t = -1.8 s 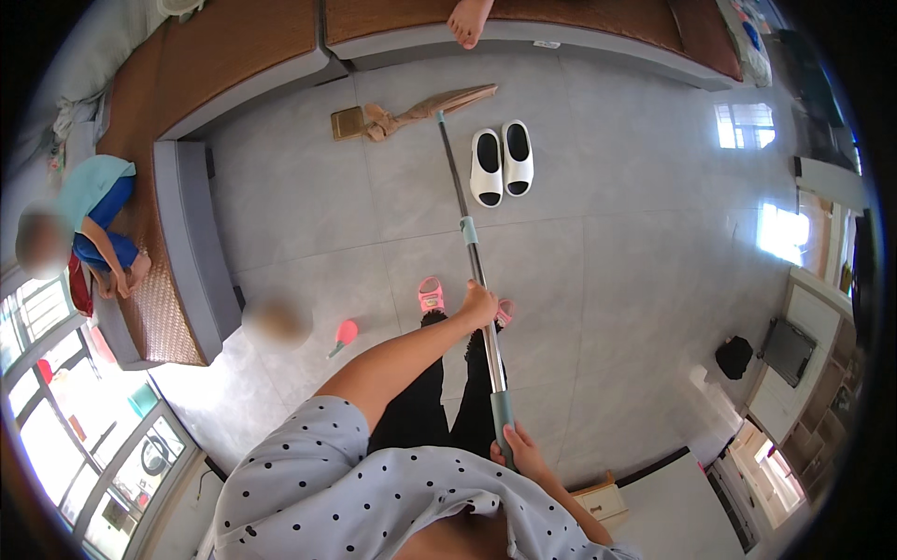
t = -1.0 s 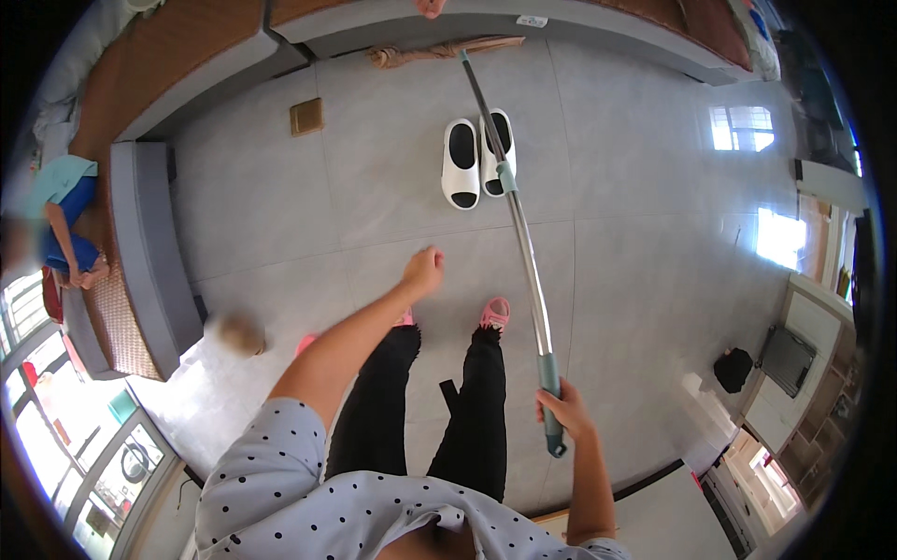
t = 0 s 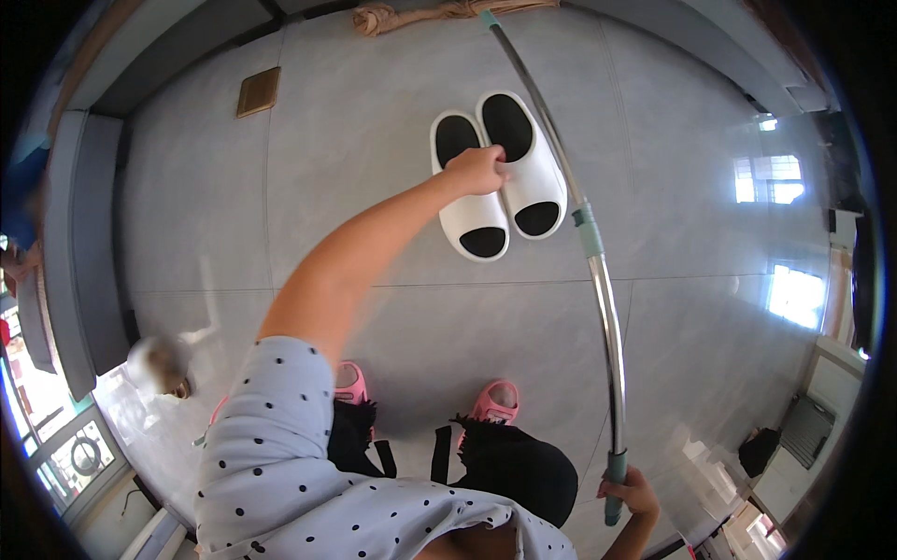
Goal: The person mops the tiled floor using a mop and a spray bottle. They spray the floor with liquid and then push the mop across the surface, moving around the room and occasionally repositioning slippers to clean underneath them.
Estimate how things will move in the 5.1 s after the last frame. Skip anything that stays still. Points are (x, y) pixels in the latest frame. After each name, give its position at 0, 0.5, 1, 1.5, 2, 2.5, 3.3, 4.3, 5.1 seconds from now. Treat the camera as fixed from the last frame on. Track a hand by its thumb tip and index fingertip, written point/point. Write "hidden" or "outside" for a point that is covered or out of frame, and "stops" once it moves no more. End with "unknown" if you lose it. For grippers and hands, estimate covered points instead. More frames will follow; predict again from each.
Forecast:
long-handled mop with tan cloth head: (587, 230) (589, 227) (601, 226) (601, 224) (598, 227) (595, 228) (590, 235) (491, 24) (557, 282)
pair of white and black slippers: (499, 176) (255, 248) (201, 292) (169, 325) (197, 317) (194, 330) (191, 259) stops
left hand: (506, 177)/(498, 161) (216, 230)/(242, 215) (171, 314)/(193, 293) (145, 338)/(165, 316) (182, 303)/(188, 311) (201, 327)/(191, 327) (264, 217)/(259, 201) (416, 332)/(419, 328) (567, 283)/(542, 268)
right hand: (603, 487)/(606, 478) (598, 471)/(600, 464) (603, 463)/(605, 458) (604, 449)/(604, 447) (586, 440)/(587, 438) (572, 430)/(575, 426) (550, 449)/(555, 443) (516, 166)/(536, 140) (548, 485)/(559, 461)

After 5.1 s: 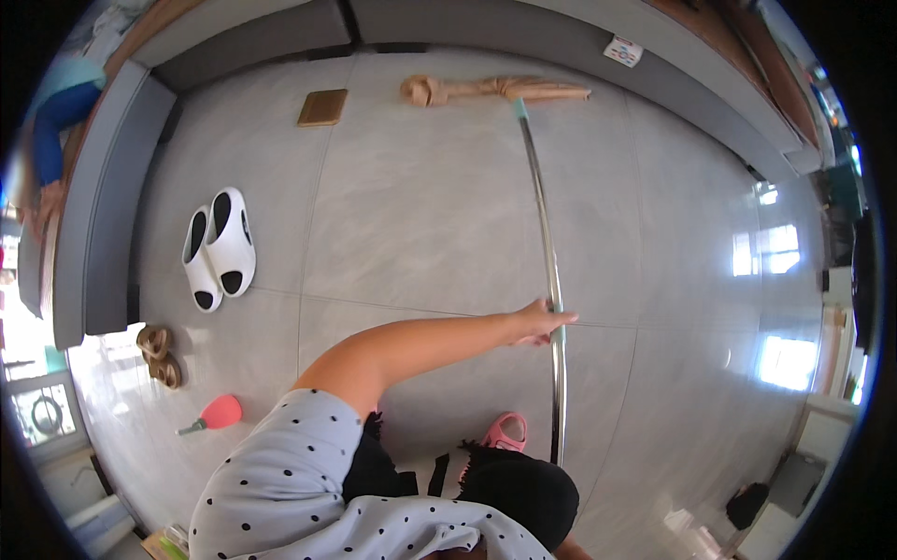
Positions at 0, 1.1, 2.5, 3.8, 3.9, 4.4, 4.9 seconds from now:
long-handled mop with tan cloth head: (558, 322) (413, 246) (400, 219) (556, 153) (547, 127) (570, 157) (580, 344)
left hand: (568, 317)/(546, 308) (437, 241)/(436, 249) (423, 215)/(421, 222) (497, 314)/(492, 308) (457, 322)/(454, 319) (395, 329)/(396, 327) (590, 352)/(574, 332)
right hand: (536, 518)/(548, 497) (582, 497)/(579, 467) (578, 490)/(571, 457) (550, 342)/(556, 324) (546, 296)/(556, 274) (585, 336)/(601, 308) (544, 534)/(563, 515)

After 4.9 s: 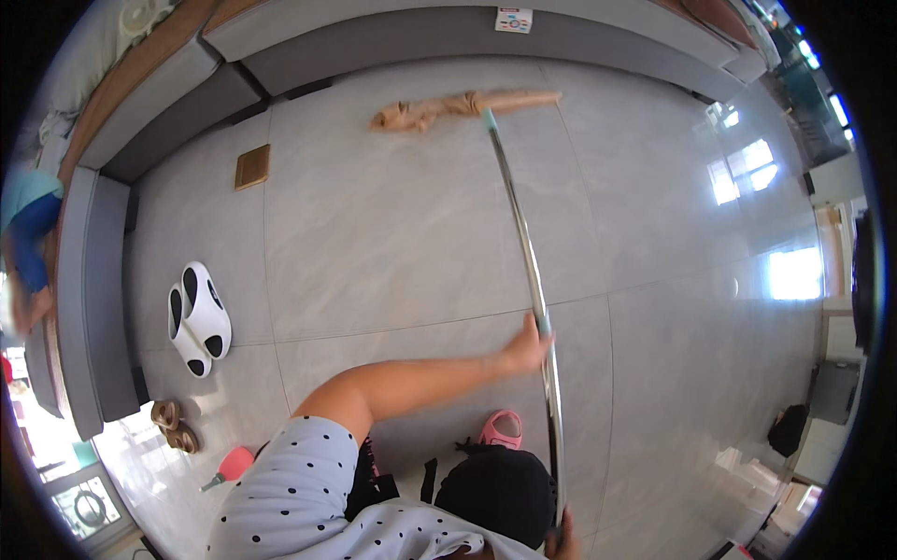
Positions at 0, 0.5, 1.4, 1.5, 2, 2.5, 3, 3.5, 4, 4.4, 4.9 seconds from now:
long-handled mop with tan cloth head: (542, 328) (530, 86) (620, 188) (622, 143) (637, 207) (660, 231) (659, 186) (596, 444) outside hidden (51, 264)
left hand: (553, 333)/(536, 316) (416, 344)/(414, 338) (421, 362)/(421, 361) (397, 363)/(398, 361) (375, 376)/(378, 373) (415, 366)/(421, 364) (400, 443)/(405, 435) (645, 515)/(632, 522) unknown
right hand: (552, 522)/(568, 501) (561, 194)/(565, 180) (626, 349)/(638, 329) (632, 277)/(643, 259) (625, 363)/(639, 347) (622, 410)/(647, 387) (654, 443)/(694, 380) unknown

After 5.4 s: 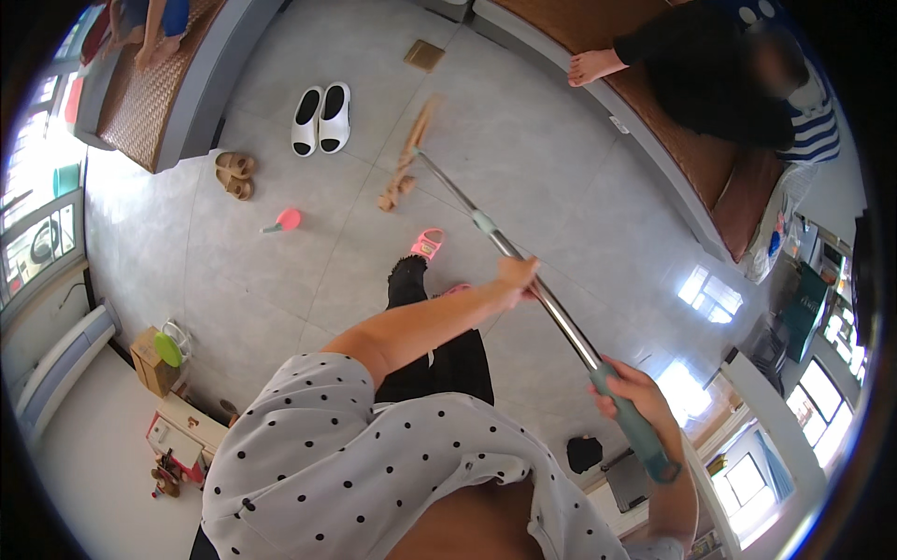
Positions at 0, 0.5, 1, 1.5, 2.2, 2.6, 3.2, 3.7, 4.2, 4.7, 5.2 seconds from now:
long-handled mop with tan cloth head: (484, 223) (509, 225) (607, 321) (612, 311) (622, 279) (628, 280) (616, 303) (622, 359) (628, 353) (649, 330) (635, 279)
pink spray bottle: (286, 221) (286, 221) (286, 221) (286, 221) (286, 221) (287, 226) (357, 287) (493, 365) (576, 348) (546, 386) (580, 460)
left hand: (534, 259)/(533, 271) (533, 256)/(530, 264) (616, 350)/(614, 363) (447, 293)/(447, 291) (286, 232)/(291, 236) (287, 233)/(286, 232) (350, 301)/(348, 290) (473, 376)/(476, 358) (572, 349)/(571, 338) (543, 393)/(537, 387) (576, 469)/(572, 466)
right hand: (611, 377)/(601, 354) (604, 359)/(590, 346) (652, 438)/(645, 433) (661, 434)/(660, 425) (697, 346)/(713, 336) (711, 373)/(722, 365) (670, 431)/(673, 436) (641, 427)/(643, 418) (627, 421)/(630, 413) (661, 386)/(659, 381) (657, 313)/(654, 295)

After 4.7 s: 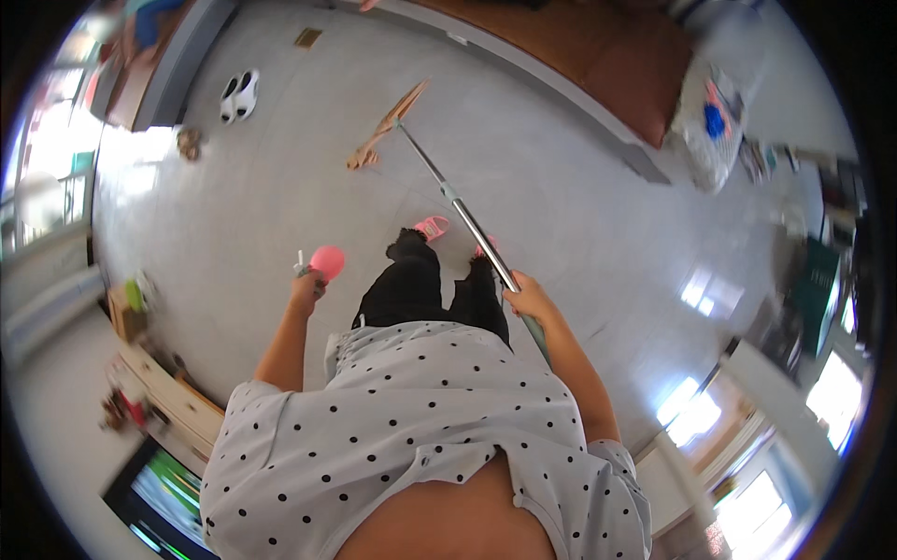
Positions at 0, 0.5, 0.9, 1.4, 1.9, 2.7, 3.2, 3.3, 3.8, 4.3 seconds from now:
long-handled mop with tan cloth head: (448, 192) (436, 144) (483, 179) (593, 284) (550, 228) (638, 324) (634, 324) (630, 315) (631, 321) (657, 397)
pink spray bottle: (322, 265) (414, 411) (450, 435) (463, 431) (502, 427) (513, 464) (539, 454) (542, 452) (549, 474) (559, 482)
left hand: (320, 274)/(316, 267) (410, 425)/(405, 419) (446, 451)/(441, 445) (461, 442)/(457, 435) (499, 444)/(493, 437) (509, 472)/(505, 466) (534, 465)/(528, 459) (538, 466)/(532, 458) (544, 486)/(537, 479) (556, 487)/(554, 486)
right hand: (506, 290)/(505, 284) (497, 194)/(490, 175) (555, 233)/(556, 213) (650, 349)/(654, 330) (612, 282)/(607, 264) (675, 377)/(680, 373) (668, 369)/(666, 354) (663, 359)/(661, 341) (656, 357)/(659, 352) (669, 432)/(673, 431)

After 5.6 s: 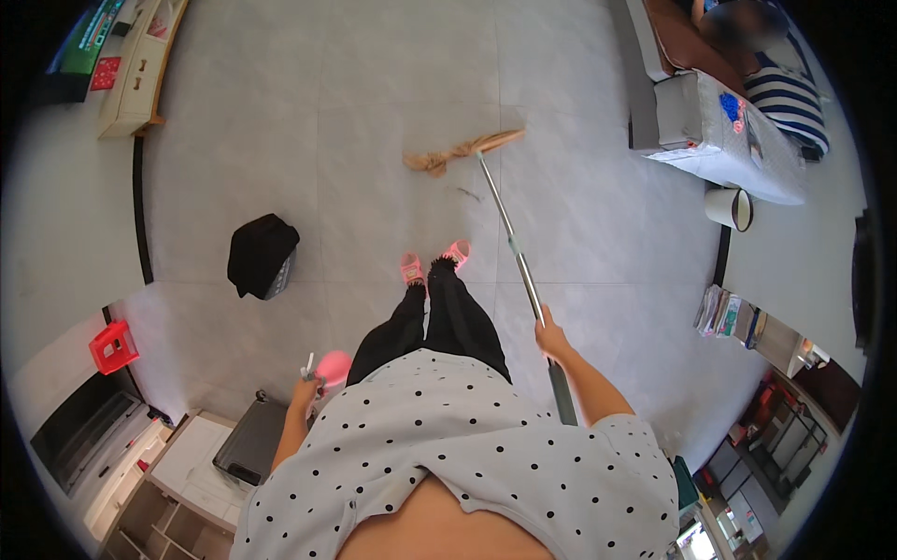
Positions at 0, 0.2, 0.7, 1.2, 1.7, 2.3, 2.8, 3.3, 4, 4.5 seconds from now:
long-handled mop with tan cloth head: (514, 245) (507, 282) (444, 245) (333, 179) (425, 178) (381, 229) (392, 225) (536, 273) (558, 274) (571, 321)
pink spray bottle: (329, 370) (330, 358) (329, 366) (356, 381) (333, 368) (315, 332) (339, 380) (410, 407) (392, 412) (427, 431)
left hand: (320, 380)/(321, 374) (324, 371)/(325, 368) (327, 379)/(327, 376) (355, 395)/(354, 392) (332, 379)/(333, 379) (314, 344)/(316, 343) (340, 393)/(338, 392) (405, 419)/(404, 416) (391, 424)/(390, 422) (425, 441)/(422, 438)
right hand: (537, 322)/(544, 305) (531, 361)/(538, 345) (481, 311)/(487, 309) (379, 193)/(384, 194) (484, 196)/(495, 192) (443, 265)/(453, 260) (446, 241)/(437, 229) (581, 309)/(577, 292) (590, 315)/(587, 302) (595, 359)/(594, 346)

